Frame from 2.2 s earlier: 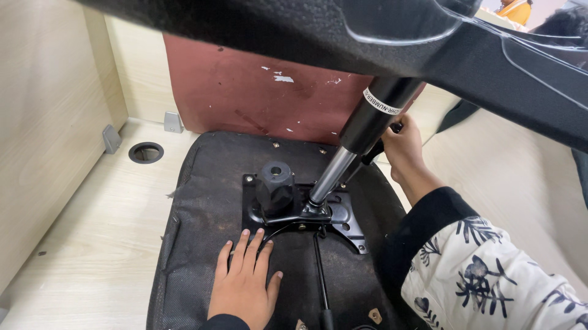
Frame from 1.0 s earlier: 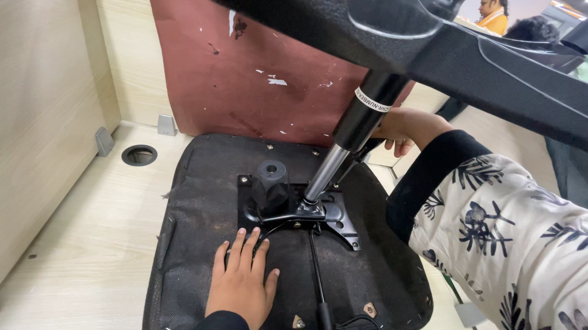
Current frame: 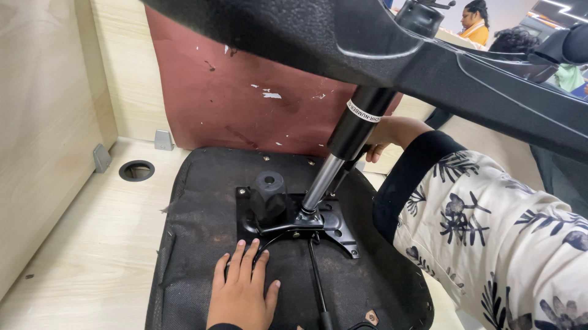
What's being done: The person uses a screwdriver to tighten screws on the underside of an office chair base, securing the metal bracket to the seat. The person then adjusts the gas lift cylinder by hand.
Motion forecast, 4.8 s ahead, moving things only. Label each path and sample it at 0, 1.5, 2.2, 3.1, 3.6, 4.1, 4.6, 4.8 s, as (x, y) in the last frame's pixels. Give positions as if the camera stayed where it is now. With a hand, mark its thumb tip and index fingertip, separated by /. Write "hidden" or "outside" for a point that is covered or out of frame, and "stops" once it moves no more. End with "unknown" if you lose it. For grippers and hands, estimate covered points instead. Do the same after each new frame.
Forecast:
right hand: (349, 144)/(354, 156) (356, 138)/(355, 143) (356, 143)/(361, 150) (357, 145)/(356, 147) (355, 141)/(358, 151) (359, 144)/(357, 146) (344, 143)/(331, 130) (345, 140)/(337, 134)

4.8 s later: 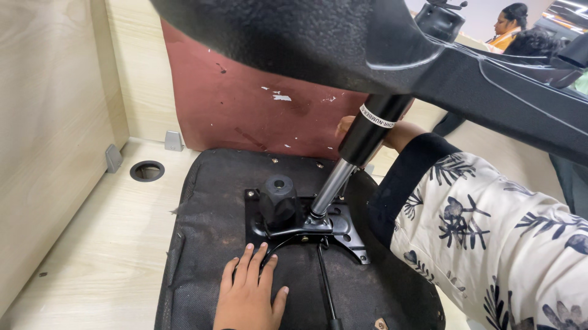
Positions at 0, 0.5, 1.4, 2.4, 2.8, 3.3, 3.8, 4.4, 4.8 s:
black-handled screwdriver: (355, 172) (355, 171) (367, 168) (355, 171) (356, 169) (355, 174) (347, 179) (353, 172) (353, 173)
right hand: (354, 145)/(346, 139) (367, 145)/(369, 149) (373, 140)/(392, 154) (358, 137)/(357, 132) (367, 121)/(371, 115) (382, 118)/(374, 116) (355, 115)/(356, 122) (371, 126)/(364, 125) (369, 126)/(360, 129)

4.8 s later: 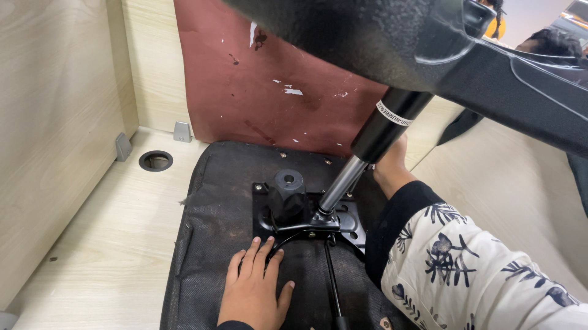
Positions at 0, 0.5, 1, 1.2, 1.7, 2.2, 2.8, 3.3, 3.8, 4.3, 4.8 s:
black-handled screwdriver: (366, 171) (369, 168) (374, 165) (378, 165) (380, 165) (381, 166) (369, 168) (367, 169) (364, 169) (369, 168) (375, 167)
right hand: (384, 123)/(375, 125) (386, 125)/(380, 127) (401, 122)/(401, 129) (405, 126)/(405, 131) (402, 126)/(400, 136) (407, 129)/(408, 138) (376, 121)/(372, 128) (391, 135)/(397, 146) (386, 140)/(397, 146) (388, 149)/(394, 154) (392, 161)/(389, 162)

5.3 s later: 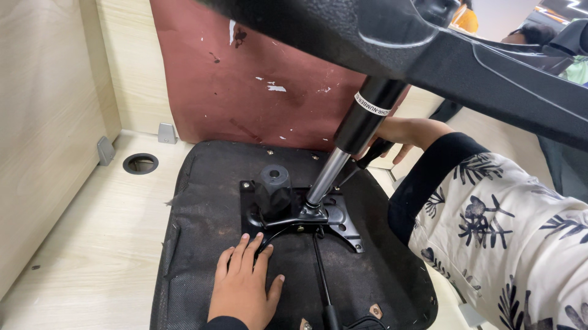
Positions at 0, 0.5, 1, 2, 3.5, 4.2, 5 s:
black-handled screwdriver: (366, 160) (367, 160) (363, 160) (363, 160) (365, 161) (349, 171) (356, 162)
right hand: (360, 136)/(361, 148) (379, 137)/(373, 140) (369, 149)/(368, 144) (364, 147)/(382, 159) (381, 118)/(380, 123) (363, 114)/(357, 116) (358, 127)/(358, 128)

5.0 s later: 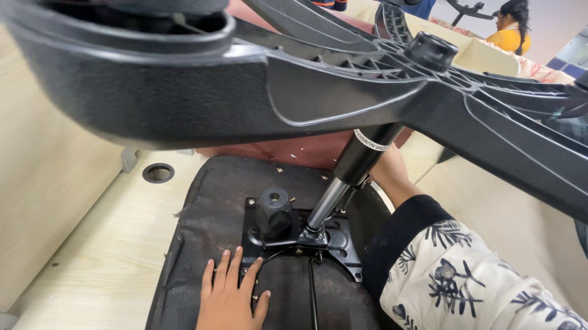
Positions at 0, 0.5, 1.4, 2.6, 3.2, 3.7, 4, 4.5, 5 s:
black-handled screwdriver: (361, 183) (366, 189) (371, 185) (379, 189) (381, 189) (379, 190) (379, 192) (376, 189) (375, 188)
left hand: (265, 294)/(258, 255) (265, 290)/(261, 253) (263, 290)/(258, 257) (263, 289)/(257, 257) (270, 293)/(269, 255) (283, 302)/(286, 255) (275, 284)/(270, 239) (274, 277)/(259, 236) (270, 277)/(259, 234)
right hand: (365, 148)/(366, 148) (364, 170)/(390, 160) (380, 163)/(390, 147) (396, 171)/(402, 155) (391, 175)/(405, 159) (388, 160)/(404, 165) (393, 159)/(407, 171) (385, 164)/(394, 165) (381, 167)/(392, 164)

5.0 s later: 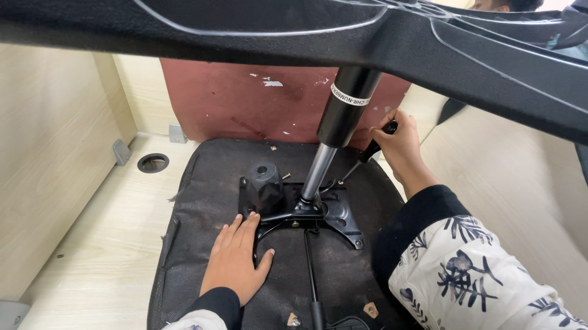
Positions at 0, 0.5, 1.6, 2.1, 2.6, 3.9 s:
black-handled screwdriver: (368, 152) (364, 148) (365, 150) (367, 151) (365, 152) (355, 152)
right hand: (372, 130)/(383, 126) (365, 134)/(371, 123) (370, 129)/(382, 123) (371, 135)/(385, 133) (372, 145)/(380, 136) (360, 138)/(359, 139)

